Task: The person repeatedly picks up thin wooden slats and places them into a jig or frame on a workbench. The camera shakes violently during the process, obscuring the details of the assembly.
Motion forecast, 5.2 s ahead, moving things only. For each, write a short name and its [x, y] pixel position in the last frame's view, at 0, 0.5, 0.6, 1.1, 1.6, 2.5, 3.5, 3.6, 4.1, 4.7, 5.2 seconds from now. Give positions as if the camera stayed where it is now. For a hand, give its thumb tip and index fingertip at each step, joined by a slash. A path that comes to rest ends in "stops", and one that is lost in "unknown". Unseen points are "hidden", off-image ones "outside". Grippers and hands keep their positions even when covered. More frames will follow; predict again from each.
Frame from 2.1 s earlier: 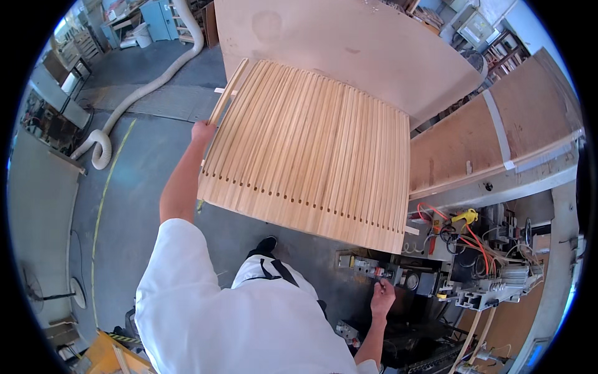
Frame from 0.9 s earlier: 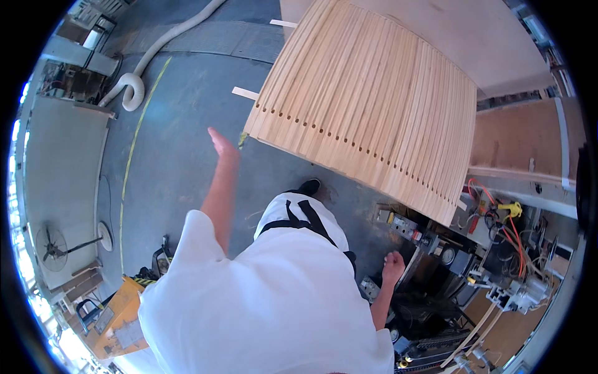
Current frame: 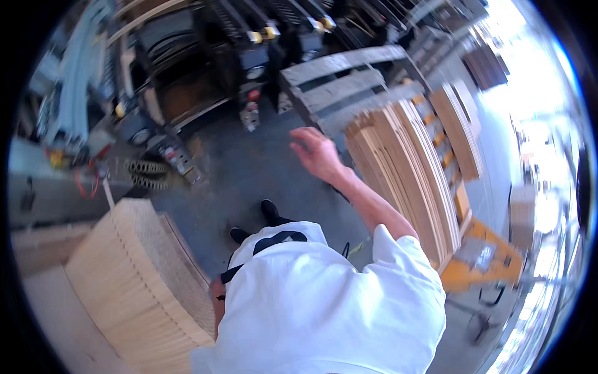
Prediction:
curved wooden slat: [149, 16] [149, 16] [149, 16] [149, 16] [180, 7] [173, 86] [123, 287] [124, 295] [96, 244] [92, 230] hidden
curved wooden slat: hidden [423, 186] [423, 188] [407, 124] [271, 21] [179, 11] [174, 10] [165, 14] stops
left hand: [215, 275]/[214, 277] [195, 185]/[193, 189] [216, 170]/[214, 172] [182, 48]/[177, 43] [190, 30]/[187, 25] [187, 130]/[183, 125] [165, 299]/[166, 300] [142, 294]/[144, 293] [91, 239]/[96, 245] [131, 203]/[109, 211] [128, 196]/[111, 199]
right hand: [295, 146]/[294, 135] [427, 191]/[431, 188] [429, 196]/[432, 194] [410, 139]/[414, 124] [289, 29]/[284, 19] [185, 14]/[186, 11] [165, 13]/[168, 6] [157, 21]/[159, 16] [186, 95]/[186, 91] [242, 124]/[242, 121] [297, 146]/[298, 140]

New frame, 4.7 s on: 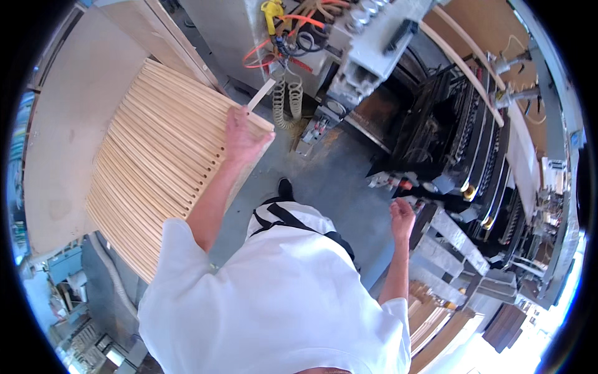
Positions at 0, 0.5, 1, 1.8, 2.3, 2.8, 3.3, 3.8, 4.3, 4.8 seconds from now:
curved wooden slat: [466, 70] [466, 70] [466, 70] [466, 70] [471, 72] [460, 107] [423, 147] [371, 173] [290, 238] [202, 198]
curved wooden slat: hidden hidden [399, 344] [424, 350] [458, 303] [489, 182] [461, 83] [460, 69] [456, 64] [463, 65]
left hand: [269, 131]/[244, 106] [270, 117]/[256, 98] [242, 105]/[238, 95] [368, 172]/[371, 152] [456, 88]/[461, 73] [453, 126]/[455, 121] [419, 179]/[418, 172] [355, 192]/[347, 179] [282, 257]/[270, 247] [202, 186]/[198, 187]
right hand: [393, 205]/[395, 201] [394, 263]/[398, 258] [412, 339]/[418, 339] [422, 351]/[429, 351] [457, 312]/[473, 301] [493, 192]/[499, 175] [454, 79]/[451, 65] [454, 63]/[455, 60] [452, 60]/[454, 58] [450, 52]/[455, 48]

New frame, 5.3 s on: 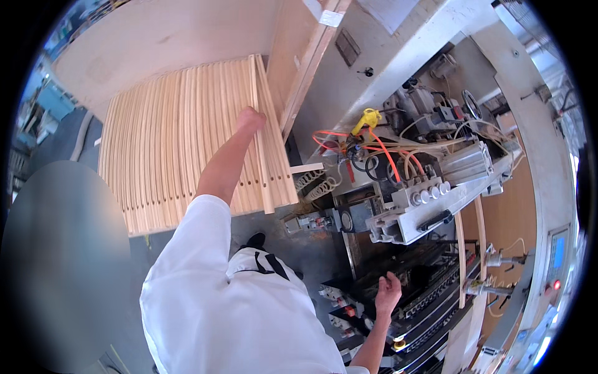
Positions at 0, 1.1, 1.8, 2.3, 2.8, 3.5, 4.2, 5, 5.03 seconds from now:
curved wooden slat: [462, 257] [462, 257] [462, 257] [460, 250] [419, 278] [370, 293] [269, 268] [233, 130] [234, 127]
curved wooden slat: hidden hidden outside outside [441, 307] [458, 247] [458, 247] [462, 253] [462, 253]
left hand: [260, 115]/[253, 118] [302, 308]/[307, 305] [353, 320]/[357, 317] [449, 256]/[462, 248] [408, 297]/[414, 293] [339, 293]/[347, 280] [232, 281]/[234, 271] [239, 117]/[231, 123] [241, 114]/[234, 120]
right hand: [383, 279]/[389, 273] outside outside outside [438, 316]/[447, 309] [455, 243]/[458, 244] [455, 239]/[460, 239] [369, 264]/[374, 260] [368, 268]/[373, 264]

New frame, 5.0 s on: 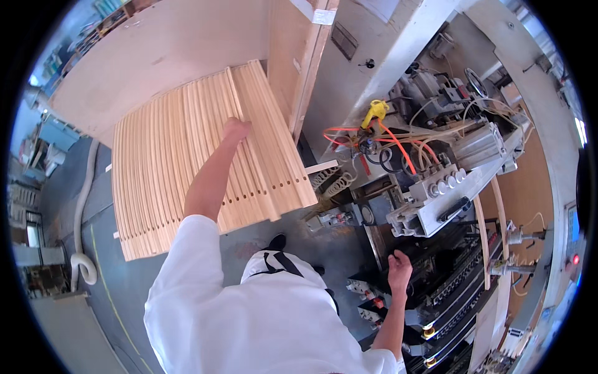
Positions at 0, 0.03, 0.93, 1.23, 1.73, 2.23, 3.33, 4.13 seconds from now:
curved wooden slat: [484, 238] [484, 238] [484, 238] [484, 238] [484, 238] [484, 238] [438, 289] [359, 274]
curved wooden slat: hidden hidden hidden hidden outside outside [473, 248] [470, 251]
left hand: [249, 125]/[242, 131] [251, 122]/[244, 128] [301, 188]/[304, 163] [300, 175]/[304, 152] [361, 277]/[373, 269] [449, 248]/[459, 239] [416, 293]/[420, 284] [336, 275]/[339, 266]
right hand: [393, 257]/[397, 252] [391, 261]/[396, 257] [368, 354]/[374, 352] outside outside outside [481, 229]/[484, 224] [466, 244]/[471, 235]

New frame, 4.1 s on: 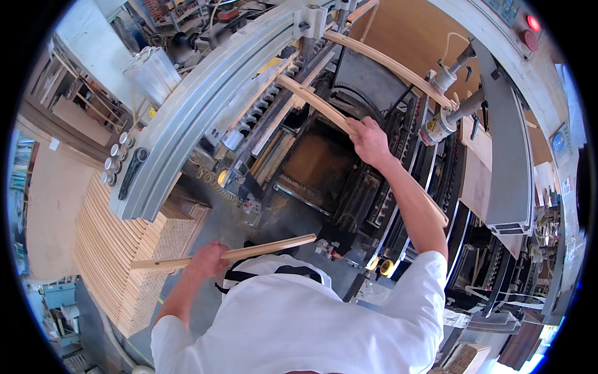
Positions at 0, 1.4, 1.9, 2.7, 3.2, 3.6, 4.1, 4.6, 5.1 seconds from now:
curved wooden slat: [224, 256] [182, 283] [110, 270] [124, 201] hidden hidden hidden hidden hidden
curved wooden slat: [366, 138] [377, 106] [374, 111] [374, 111] [374, 111] [374, 111] [374, 111] [374, 111] [362, 136]
curved wooden slat: hidden hidden hidden hidden hidden hidden outside outside [411, 311]
left hand: [227, 264]/[227, 254] [181, 299]/[177, 292] [123, 278]/[124, 275] [132, 188]/[131, 191] [177, 226]/[163, 210] [167, 209]/[157, 193] [230, 220]/[228, 205] [361, 146]/[366, 127] [368, 152]/[372, 142]
right hand: [354, 135]/[349, 121] [364, 97]/[373, 84] [281, 143]/[284, 133] [294, 282]/[301, 277] [297, 311]/[303, 304] [328, 362]/[334, 359] outside outside [400, 328]/[417, 313]

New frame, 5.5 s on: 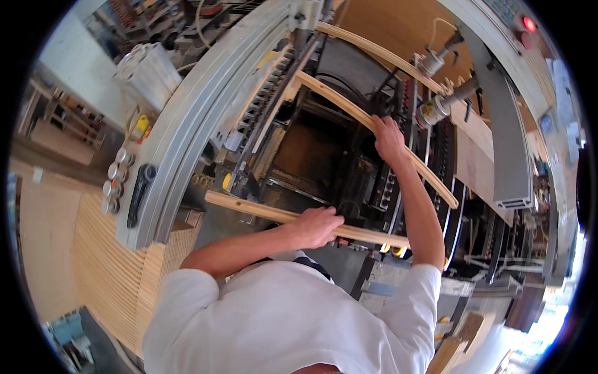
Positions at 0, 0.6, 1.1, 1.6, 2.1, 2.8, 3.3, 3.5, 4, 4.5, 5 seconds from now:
curved wooden slat: [313, 224] [252, 264] [214, 288] [136, 286] [123, 242] hidden hidden hidden hidden hidden hidden
curved wooden slat: [385, 133] [367, 94] [366, 93] [366, 93] [374, 95] [374, 95] [374, 95] [374, 95] [374, 95] [369, 94] [344, 205]
curved wooden slat: hidden hidden hidden hidden hidden hidden hidden hidden outside [403, 356] [408, 173]
left hand: [331, 235]/[334, 225] [243, 281]/[237, 264] [212, 308]/[206, 299] [158, 321]/[156, 315] [118, 229]/[120, 233] [169, 248]/[151, 230] [160, 229]/[148, 215] [168, 228]/[155, 214] [312, 207]/[315, 189] [364, 104]/[368, 84] [354, 216]/[357, 205]
right hand: [380, 137]/[375, 118] [359, 93]/[363, 88] [357, 91]/[360, 86] [340, 87]/[349, 78] [276, 211]/[279, 203] [300, 277]/[305, 269] [367, 361]/[375, 359] outside outside [391, 372]/[407, 363] [410, 182]/[407, 164]

